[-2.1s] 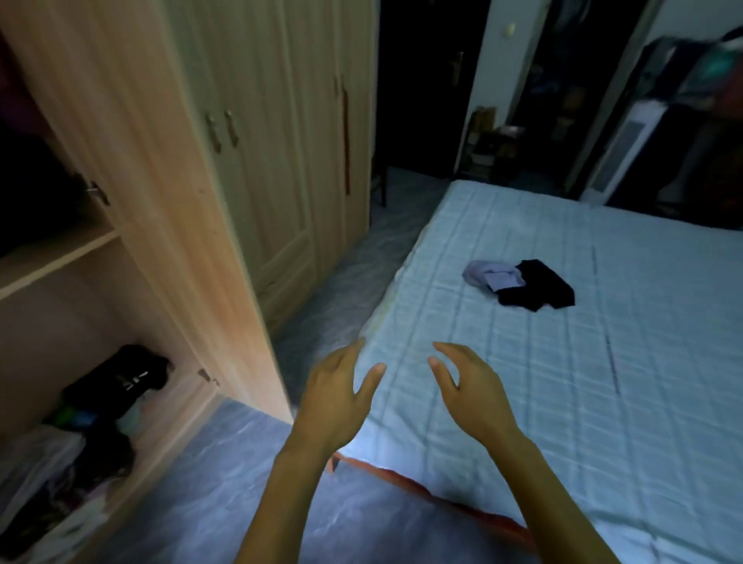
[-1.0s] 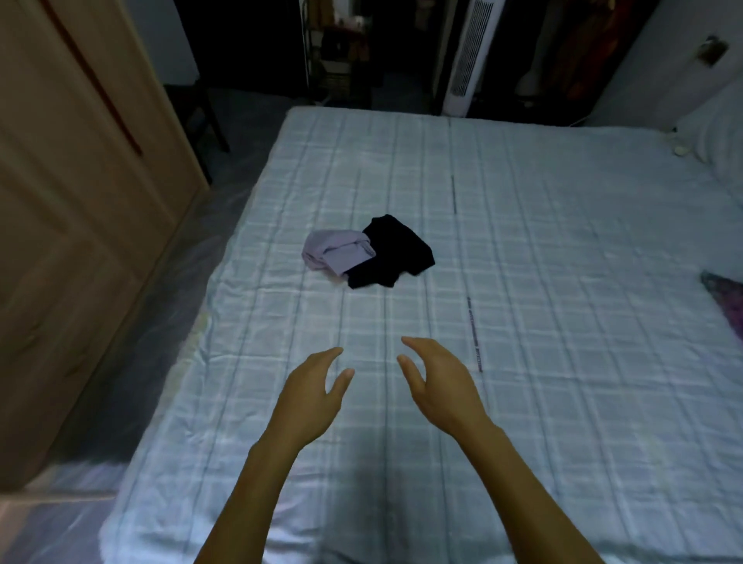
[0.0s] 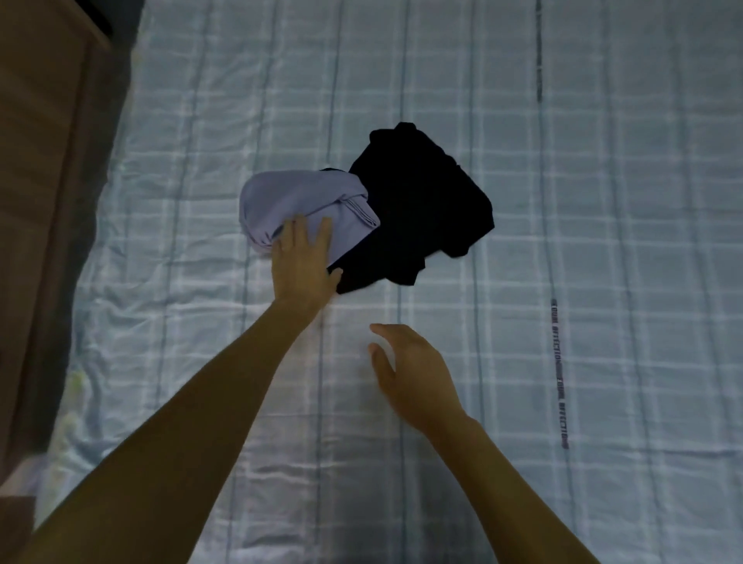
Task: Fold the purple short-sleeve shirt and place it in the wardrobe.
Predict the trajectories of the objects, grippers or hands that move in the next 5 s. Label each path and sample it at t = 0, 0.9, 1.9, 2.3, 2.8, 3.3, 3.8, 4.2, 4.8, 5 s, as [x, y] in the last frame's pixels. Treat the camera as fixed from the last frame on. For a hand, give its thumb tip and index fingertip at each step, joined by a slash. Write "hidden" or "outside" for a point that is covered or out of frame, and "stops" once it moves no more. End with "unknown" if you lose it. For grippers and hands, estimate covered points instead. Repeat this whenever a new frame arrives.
purple short-sleeve shirt: [309, 209] outside hidden hidden hidden hidden hidden hidden hidden outside
left hand: [334, 276]/[320, 230] [375, 378]/[450, 368] unknown
right hand: [372, 344]/[371, 321] [374, 527]/[410, 389] unknown

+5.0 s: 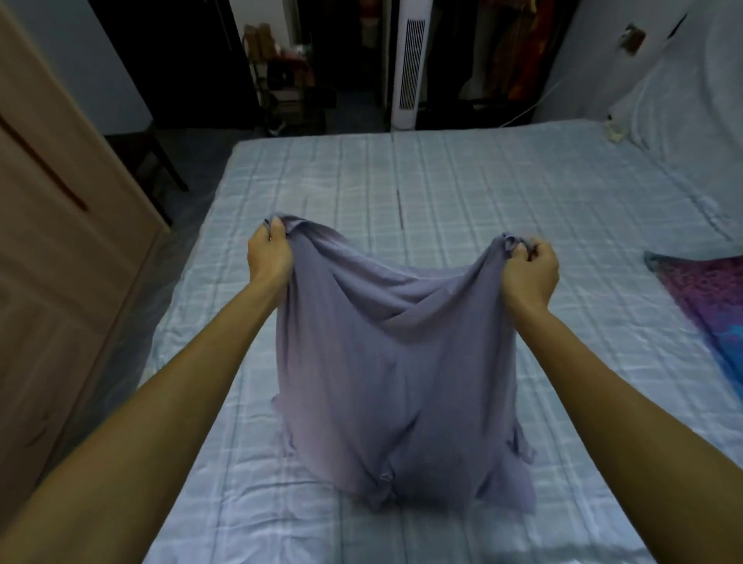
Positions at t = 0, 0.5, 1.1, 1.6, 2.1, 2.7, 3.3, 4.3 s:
purple short-sleeve shirt: [398, 372] [393, 365] [407, 308] [392, 331] [390, 346] [369, 371] [345, 386] [363, 266]
left hand: [274, 218]/[290, 229] [324, 238]/[329, 248] [376, 221]/[364, 214] [366, 374]/[365, 379] [369, 419]/[374, 394] [310, 432]/[324, 421] [274, 395]/[265, 377] [297, 265]/[312, 264]
right hand: [522, 245]/[518, 240] [484, 274]/[474, 269] [475, 236]/[481, 229] [423, 376]/[424, 375] [436, 435]/[432, 417] [358, 484]/[368, 493] [281, 390]/[270, 377] [419, 140]/[436, 144]

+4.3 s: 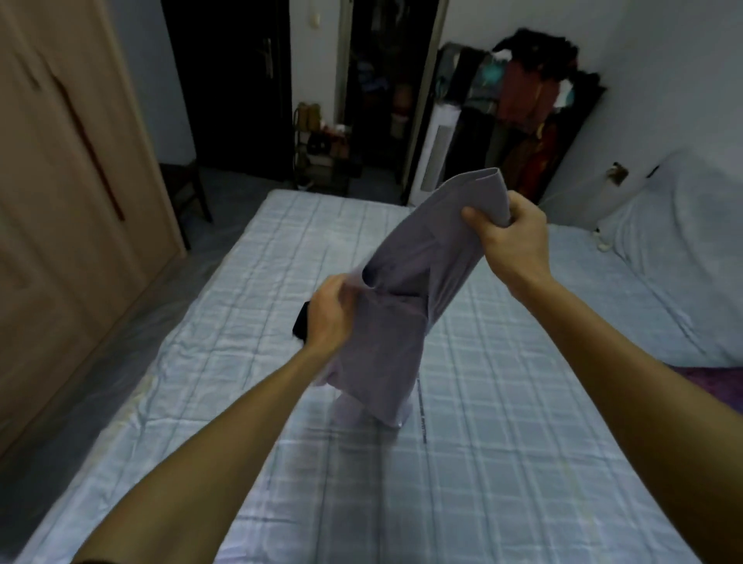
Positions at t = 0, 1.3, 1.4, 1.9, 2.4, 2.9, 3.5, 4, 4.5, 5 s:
purple short-sleeve shirt: [401, 297] [506, 452] [493, 445] [428, 391] [391, 417] [391, 417] [391, 411] [395, 425] [397, 420] [406, 405]
left hand: [347, 287]/[359, 288] [429, 275]/[395, 302] [436, 259]/[402, 288] [400, 305]/[387, 300] [388, 359]/[381, 346] [379, 511]/[367, 482] [298, 534]/[309, 517] [345, 509]/[330, 514] [444, 432]/[445, 409] [453, 424]/[449, 408]
right hand: [468, 208]/[477, 213] outside outside [483, 283]/[498, 303] [441, 348]/[448, 345] [404, 500]/[410, 476] outside/[448, 556] [452, 535]/[453, 556] [474, 413]/[487, 426] [523, 410]/[522, 418]

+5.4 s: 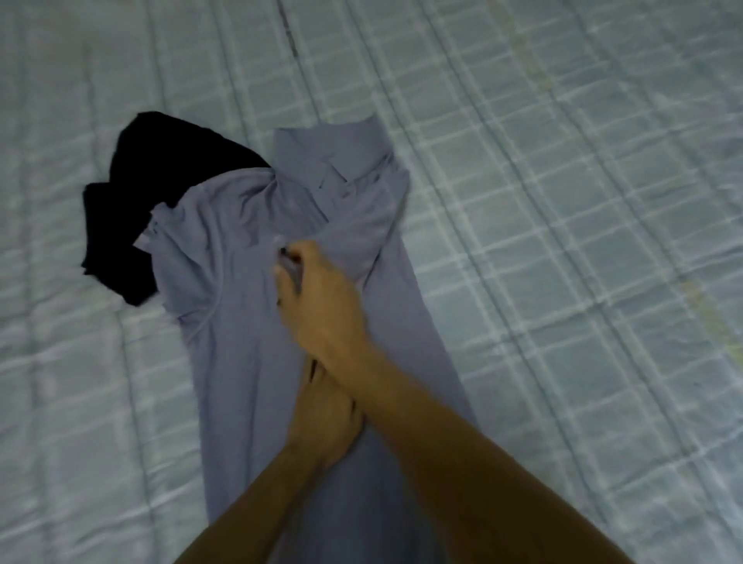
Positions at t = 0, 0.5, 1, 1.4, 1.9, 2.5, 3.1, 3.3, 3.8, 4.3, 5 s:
purple short-sleeve shirt: [302, 355] [314, 371] [313, 360] [367, 381] [365, 377] [377, 407] [394, 427] [387, 432] [380, 395] [380, 401] [390, 445]
left hand: [358, 394]/[354, 363] [195, 336]/[166, 322] [191, 232]/[196, 227] [353, 314]/[359, 300] [295, 509]/[275, 476] outside outside outside outside outside outside
right hand: [274, 260]/[288, 257] [333, 357]/[335, 330] [299, 308]/[297, 301] [451, 330]/[454, 308] [444, 463]/[463, 422] outside outside outside outside outside outside

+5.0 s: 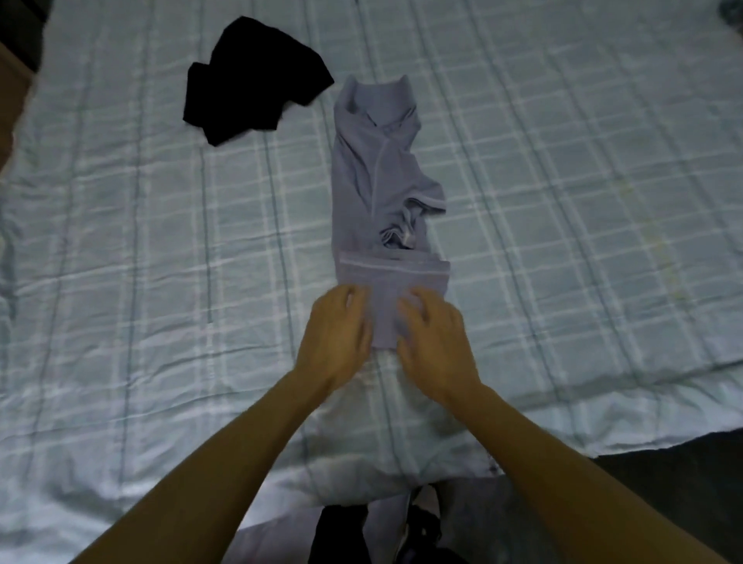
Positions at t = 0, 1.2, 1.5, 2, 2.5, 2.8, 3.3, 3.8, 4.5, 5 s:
purple short-sleeve shirt: [383, 221] [382, 239] [384, 239] [373, 263] [373, 234] [377, 227] [365, 210] outside hidden hidden
left hand: [362, 319]/[368, 296] [379, 303]/[375, 288] [359, 315]/[367, 291] [361, 239]/[359, 228] [373, 309]/[370, 230] [363, 270]/[361, 220] [336, 227]/[342, 196] outside unknown
right hand: [403, 334]/[404, 297] [389, 305]/[397, 278] [394, 312]/[394, 300] [392, 224]/[398, 223] [370, 297]/[384, 242] [369, 263]/[378, 222] [382, 238]/[371, 197] outside unknown

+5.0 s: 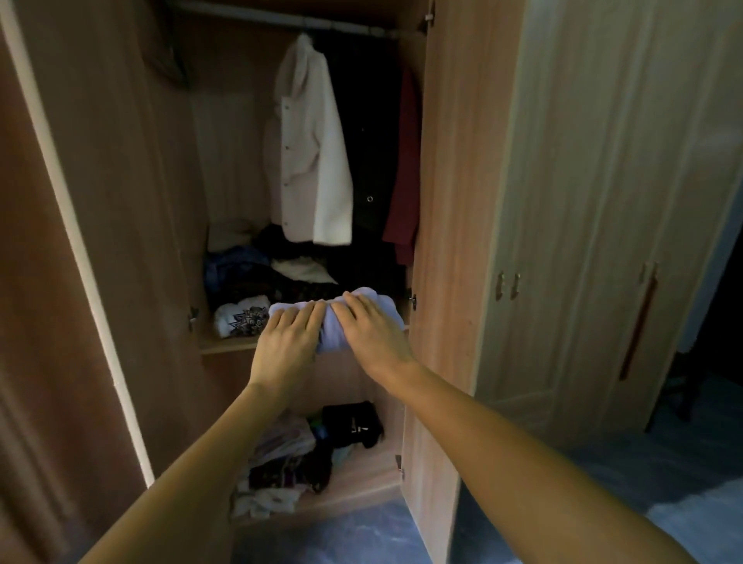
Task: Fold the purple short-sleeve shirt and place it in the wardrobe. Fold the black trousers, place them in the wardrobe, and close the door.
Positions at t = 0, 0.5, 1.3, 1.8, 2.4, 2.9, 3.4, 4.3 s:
purple short-sleeve shirt: [333, 321] [300, 299] [253, 282] [248, 296] [243, 310] [243, 310] [243, 310] hidden
left hand: [308, 343]/[316, 311] [288, 304]/[290, 287] [243, 279]/[244, 270] unknown
right hand: [354, 346]/[344, 310] [317, 305]/[308, 285] [266, 281]/[259, 265] unknown

